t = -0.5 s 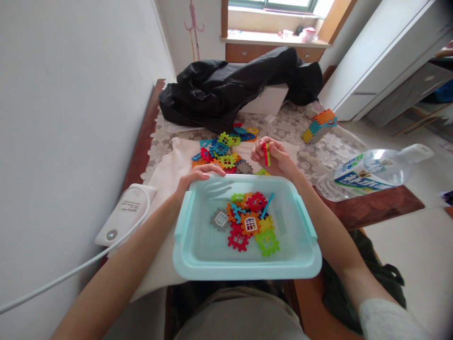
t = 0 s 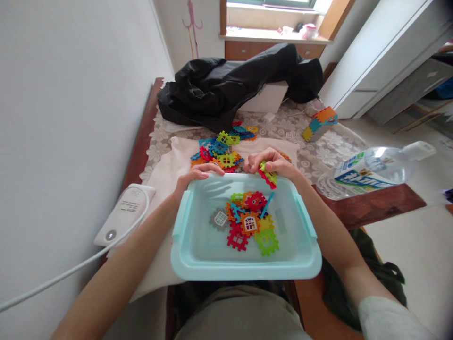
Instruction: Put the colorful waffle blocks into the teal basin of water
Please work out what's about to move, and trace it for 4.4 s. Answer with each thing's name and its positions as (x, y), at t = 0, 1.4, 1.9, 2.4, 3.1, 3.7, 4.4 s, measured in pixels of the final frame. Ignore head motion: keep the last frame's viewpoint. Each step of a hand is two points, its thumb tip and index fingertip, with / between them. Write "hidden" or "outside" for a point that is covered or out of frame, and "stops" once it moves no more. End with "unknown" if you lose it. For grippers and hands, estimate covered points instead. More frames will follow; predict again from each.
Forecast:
green and red waffle blocks: (268, 175) (257, 203) stops
green and orange waffle blocks: hidden (229, 163) (235, 163) (246, 143) (255, 168) (254, 172) (213, 234)
right hand: (265, 170)/(255, 171) (235, 171)/(228, 160) (237, 169)/(235, 161) (254, 143)/(254, 145) (264, 162)/(255, 163) (264, 168)/(258, 169) (239, 164)/(233, 153)

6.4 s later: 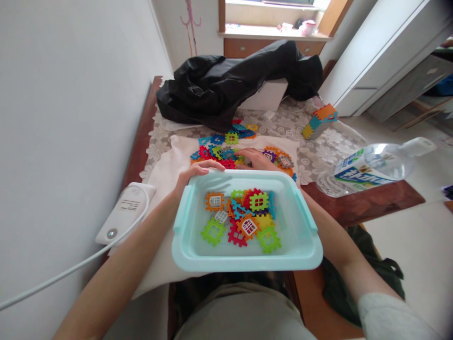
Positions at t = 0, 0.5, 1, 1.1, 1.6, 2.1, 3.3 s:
green and blue waffle blocks: hidden (241, 156) (245, 159) (245, 159) (247, 159) (249, 154) (273, 148)
right hand: (235, 166)/(232, 155) (237, 167)/(234, 150) (239, 169)/(234, 151) (239, 169)/(235, 152) (240, 167)/(236, 154) (241, 161)/(239, 153) (268, 144)/(260, 140)

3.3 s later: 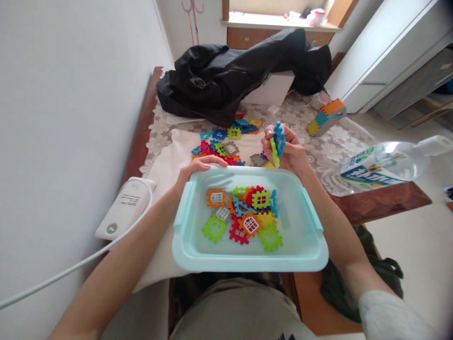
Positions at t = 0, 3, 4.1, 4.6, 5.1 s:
green and blue waffle blocks: (277, 144) (236, 225) stops
red and blue waffle blocks: hidden (247, 160) (269, 162) (253, 208) (253, 208)
right hand: (273, 140)/(264, 136) (237, 169)/(234, 162) (269, 151)/(262, 139) (252, 143)/(244, 143) (238, 170)/(233, 162)

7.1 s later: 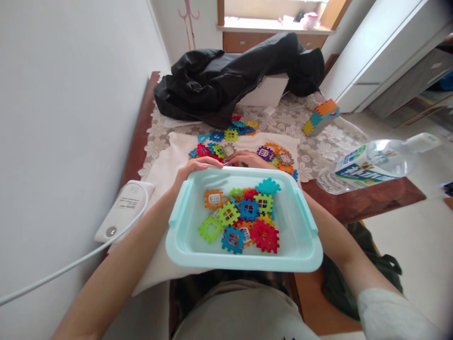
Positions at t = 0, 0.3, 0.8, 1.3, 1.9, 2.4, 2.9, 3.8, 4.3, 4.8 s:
teal plastic basin: (244, 219) (247, 215) stops
purple waffle block with white window: hidden hidden hidden (243, 147) (258, 220) stops
orange waffle block: hidden hidden hidden hidden hidden hidden hidden (261, 145) (250, 197) (250, 197)
gray waffle block: hidden hidden hidden hidden hidden hidden hidden (273, 151) (268, 166) hidden
right hand: (233, 174)/(226, 167) (236, 172)/(230, 167) (236, 172)/(229, 168) (249, 140)/(251, 151) (241, 165)/(238, 160) (243, 170)/(234, 163) (242, 171)/(243, 167) (264, 135)/(267, 135) (275, 155)/(259, 158) (235, 170)/(229, 158)

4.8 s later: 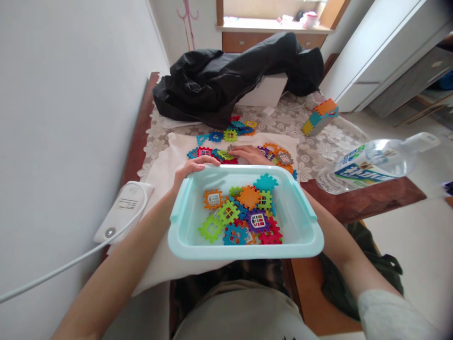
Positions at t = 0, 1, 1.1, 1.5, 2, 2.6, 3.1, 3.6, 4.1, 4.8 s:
gray waffle block: hidden hidden hidden hidden (239, 160) (241, 161) (250, 147) (208, 234) stops
right hand: (234, 170)/(228, 158) (236, 171)/(227, 162) (237, 170)/(227, 163) (235, 170)/(225, 161) (237, 163)/(229, 157) (242, 166)/(230, 160) (251, 144)/(247, 134) (256, 144)/(243, 141) (232, 174)/(227, 167) (240, 175)/(230, 166)

